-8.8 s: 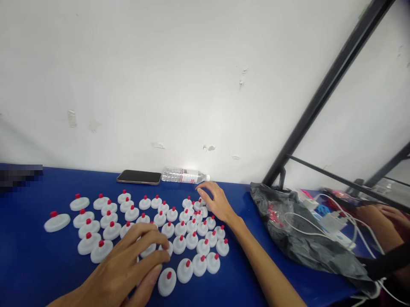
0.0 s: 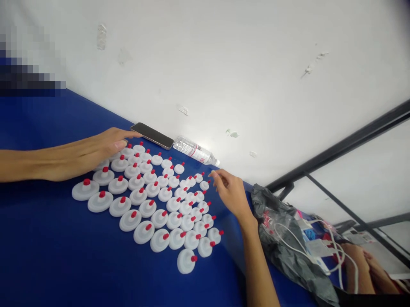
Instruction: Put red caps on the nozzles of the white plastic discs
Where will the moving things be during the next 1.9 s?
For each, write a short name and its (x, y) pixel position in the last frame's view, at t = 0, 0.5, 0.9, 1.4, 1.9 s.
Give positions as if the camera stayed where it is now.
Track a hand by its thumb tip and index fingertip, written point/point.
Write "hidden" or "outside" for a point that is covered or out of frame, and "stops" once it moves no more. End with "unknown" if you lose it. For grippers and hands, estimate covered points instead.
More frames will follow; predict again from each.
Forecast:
right hand: (210, 172)/(207, 180) (213, 168)/(192, 164) (220, 166)/(196, 163) (203, 172)/(205, 178) (202, 177)/(206, 183)

